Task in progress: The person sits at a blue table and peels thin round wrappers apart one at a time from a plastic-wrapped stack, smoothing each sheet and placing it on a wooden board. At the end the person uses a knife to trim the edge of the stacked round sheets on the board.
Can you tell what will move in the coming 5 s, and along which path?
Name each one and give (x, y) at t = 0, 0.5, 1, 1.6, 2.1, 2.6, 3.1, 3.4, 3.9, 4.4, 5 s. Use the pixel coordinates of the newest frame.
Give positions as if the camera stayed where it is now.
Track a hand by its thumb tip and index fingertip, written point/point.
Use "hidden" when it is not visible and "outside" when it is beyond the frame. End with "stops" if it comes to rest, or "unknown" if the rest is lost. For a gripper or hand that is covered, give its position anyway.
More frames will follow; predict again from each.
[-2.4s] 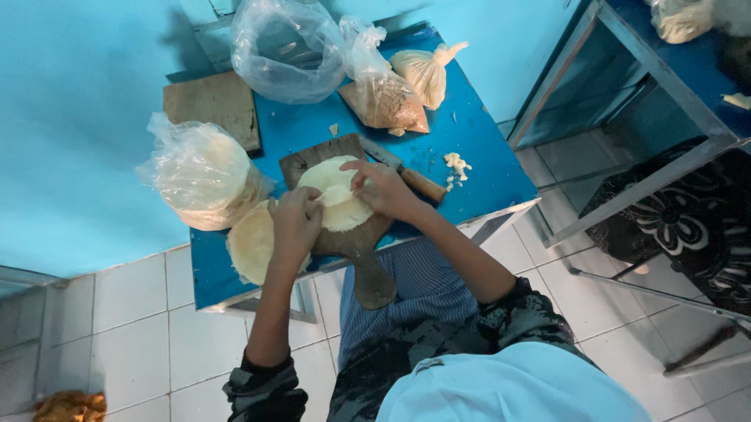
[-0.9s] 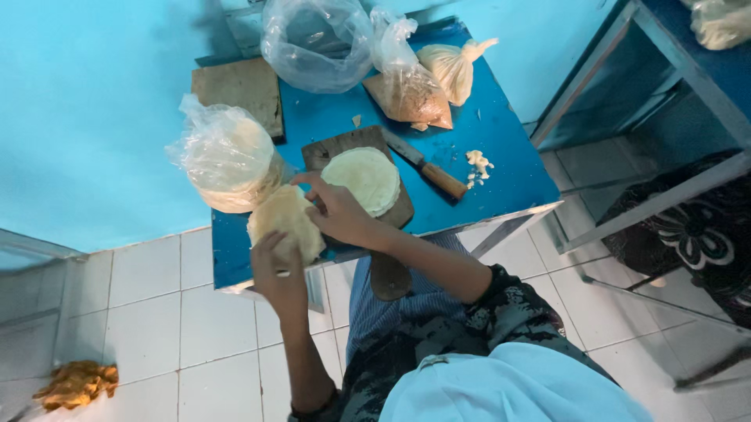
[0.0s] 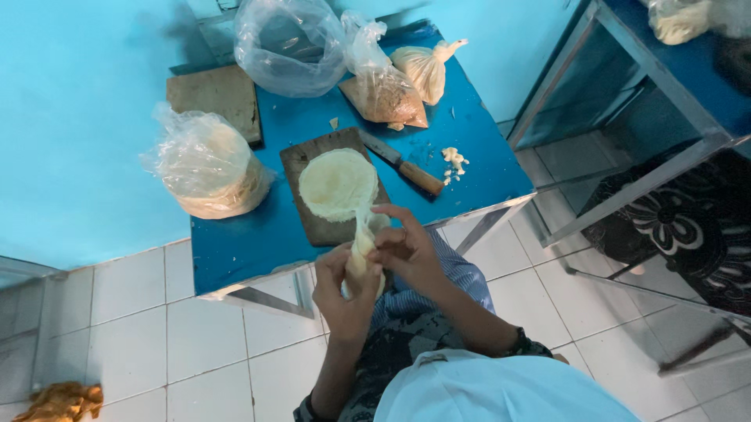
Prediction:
small stack of round wrappers: (363, 258) (378, 250) (395, 231) (432, 226) (376, 262) (374, 267) (374, 267) (374, 267) (374, 267) (372, 268) (358, 263)
thin round wrapper: hidden (345, 246) (334, 249) (256, 273) (266, 275) (345, 239) (340, 192) (333, 169) (339, 186) stops
left hand: (374, 267)/(350, 253) (328, 260)/(330, 256) (294, 259)/(307, 244) (227, 289)/(235, 265) (227, 289)/(238, 276) (335, 233)/(329, 222) (317, 171)/(315, 163) (323, 189)/(321, 183) (330, 223)/(330, 214) (351, 261)/(341, 254) (339, 265)/(343, 251)
right hand: (371, 259)/(376, 210) (395, 237)/(408, 206) (439, 222)/(458, 195) (459, 206)/(471, 186) (389, 232)/(392, 205) (377, 219)/(368, 189) (354, 158)/(341, 122) (363, 181)/(362, 173) (382, 210)/(359, 193) (384, 237)/(369, 213) (354, 295)/(361, 246)

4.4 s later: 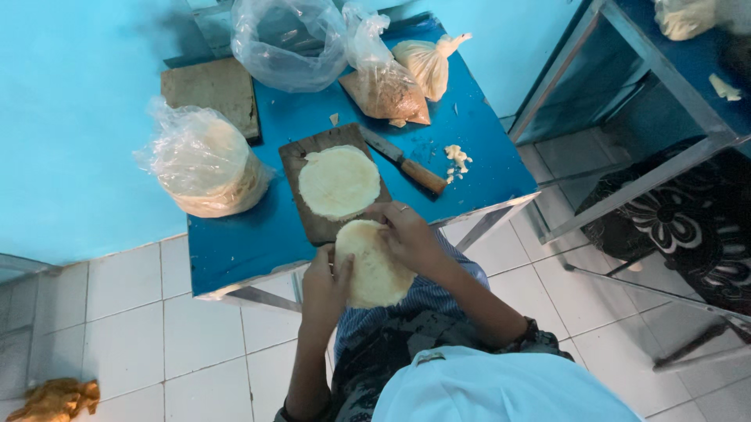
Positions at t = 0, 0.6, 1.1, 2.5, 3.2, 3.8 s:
small stack of round wrappers: (372, 264) (358, 259) (368, 262) (274, 239) (266, 240) (266, 240)
thin round wrapper: hidden hidden hidden (441, 222) (367, 235) (381, 233)
left hand: (350, 256)/(340, 249) (339, 261)/(342, 246) (364, 269)/(353, 249) (241, 218)/(225, 209) (364, 252)/(360, 247) (291, 257)/(294, 249)
right hand: (384, 232)/(369, 208) (354, 291)/(361, 241) (380, 267)/(384, 233) (472, 201)/(485, 188) (374, 248)/(378, 220) (421, 209)/(427, 192)

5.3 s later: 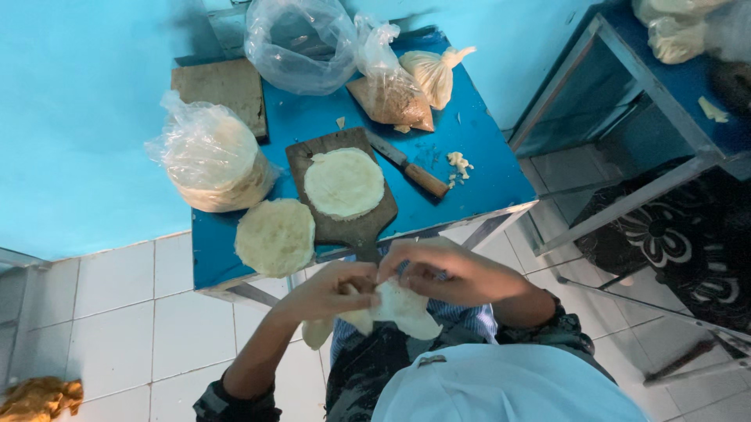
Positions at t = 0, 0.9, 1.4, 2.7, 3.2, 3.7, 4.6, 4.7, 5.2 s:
thin round wrapper: (405, 308) (340, 176) (342, 186) stops
thin round wrapper: hidden hidden hidden hidden hidden hidden (363, 258) (360, 263) (367, 273)
thin round wrapper: (332, 322) hidden hidden (400, 249) (372, 249) (369, 262) (333, 248) (332, 248) (358, 268)
left hand: (375, 303)/(377, 293) (320, 209)/(317, 209) (329, 218)/(324, 209) (364, 252)/(356, 241) (372, 253)/(368, 241) (368, 261)/(366, 250) (326, 249)/(323, 256) (335, 251)/(329, 255) (370, 263)/(369, 264)
right hand: (406, 285)/(385, 277) (371, 191)/(368, 185) (385, 219)/(362, 206) (404, 221)/(407, 216) (378, 261)/(373, 236) (376, 263)/(381, 250) (393, 243)/(395, 240) (390, 253)/(388, 237) (373, 275)/(381, 262)

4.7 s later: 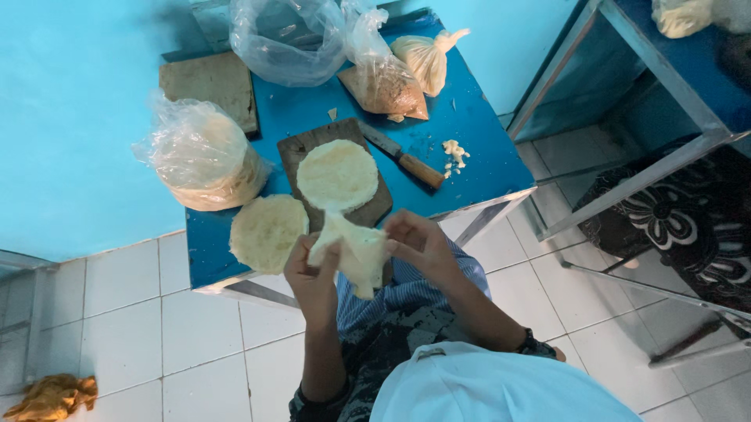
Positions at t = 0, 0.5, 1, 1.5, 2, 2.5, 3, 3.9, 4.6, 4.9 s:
thin round wrapper: (361, 254) (369, 264) (378, 232) (390, 220) (377, 281) (348, 182) (339, 177) (335, 156) hidden hidden
thin round wrapper: (332, 240) (360, 259) (305, 250) (254, 271) (335, 276) hidden hidden (344, 203) (336, 172) (337, 179)
left hand: (336, 243)/(330, 248) (371, 254)/(371, 255) (259, 263)/(266, 264) (184, 282)/(188, 273) (357, 266)/(369, 241) (323, 164)/(307, 158) (315, 151)/(297, 144) (323, 198)/(327, 164) (316, 197)/(319, 190) (317, 207)/(321, 189)
right hand: (391, 243)/(388, 227) (375, 265)/(382, 252) (407, 224)/(419, 222) (434, 199)/(439, 196) (382, 255)/(384, 234) (340, 150)/(344, 140) (339, 155)/(339, 112) (364, 175)/(360, 167) (372, 184)/(367, 179) (376, 196)/(365, 182)

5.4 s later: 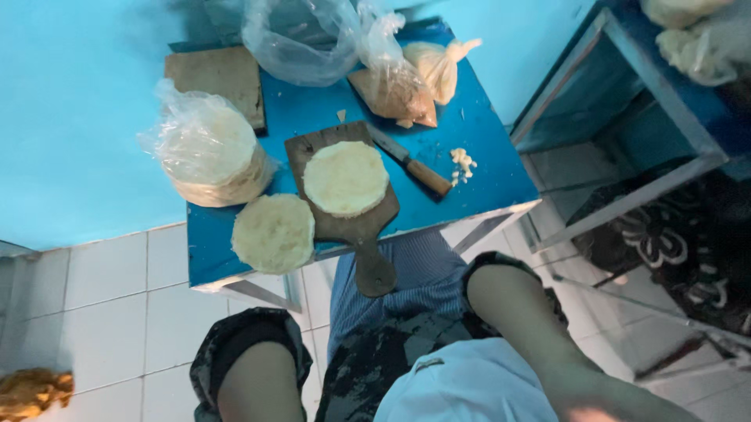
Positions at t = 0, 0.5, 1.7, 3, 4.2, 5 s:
small stack of round wrappers: (273, 233) (273, 233) (273, 232) (257, 225) (243, 228) (243, 228)
thin ragged wrapper: hidden hidden hidden (415, 152) (365, 234) (365, 238)
right hand: outside outside (292, 242)/(293, 234) (435, 152)/(436, 132) (376, 242)/(374, 231) (379, 224)/(379, 221)

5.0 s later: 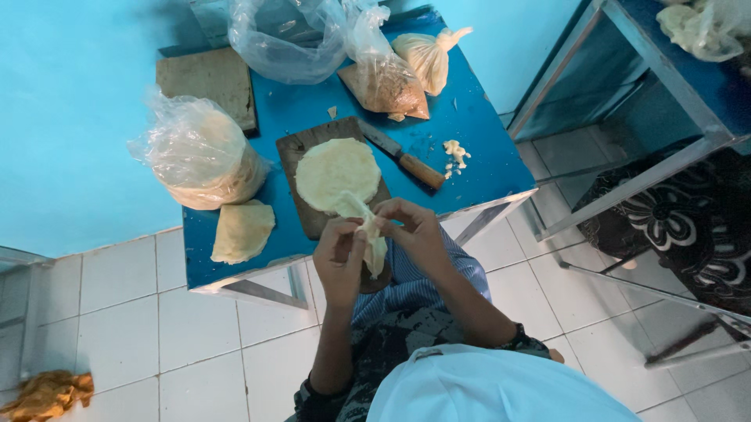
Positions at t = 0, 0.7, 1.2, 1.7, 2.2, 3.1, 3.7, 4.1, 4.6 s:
thin ragged wrapper: (365, 234) (355, 233) (359, 244) (360, 248) (367, 257) (366, 254) (368, 255) (353, 242) (376, 257)
left hand: (360, 234)/(357, 229) (351, 234)/(343, 216) (354, 236)/(352, 243) (359, 242)/(357, 231) (362, 253)/(360, 238) (368, 247)/(359, 243) (370, 252)/(360, 242) (329, 241)/(330, 230) (374, 250)/(371, 243)
right hand: (379, 221)/(379, 218) (380, 220)/(378, 220) (365, 244)/(374, 224) (372, 247)/(381, 220) (367, 246)/(374, 205) (378, 239)/(379, 208) (372, 243)/(376, 205) (382, 229)/(385, 195) (377, 240)/(380, 208)

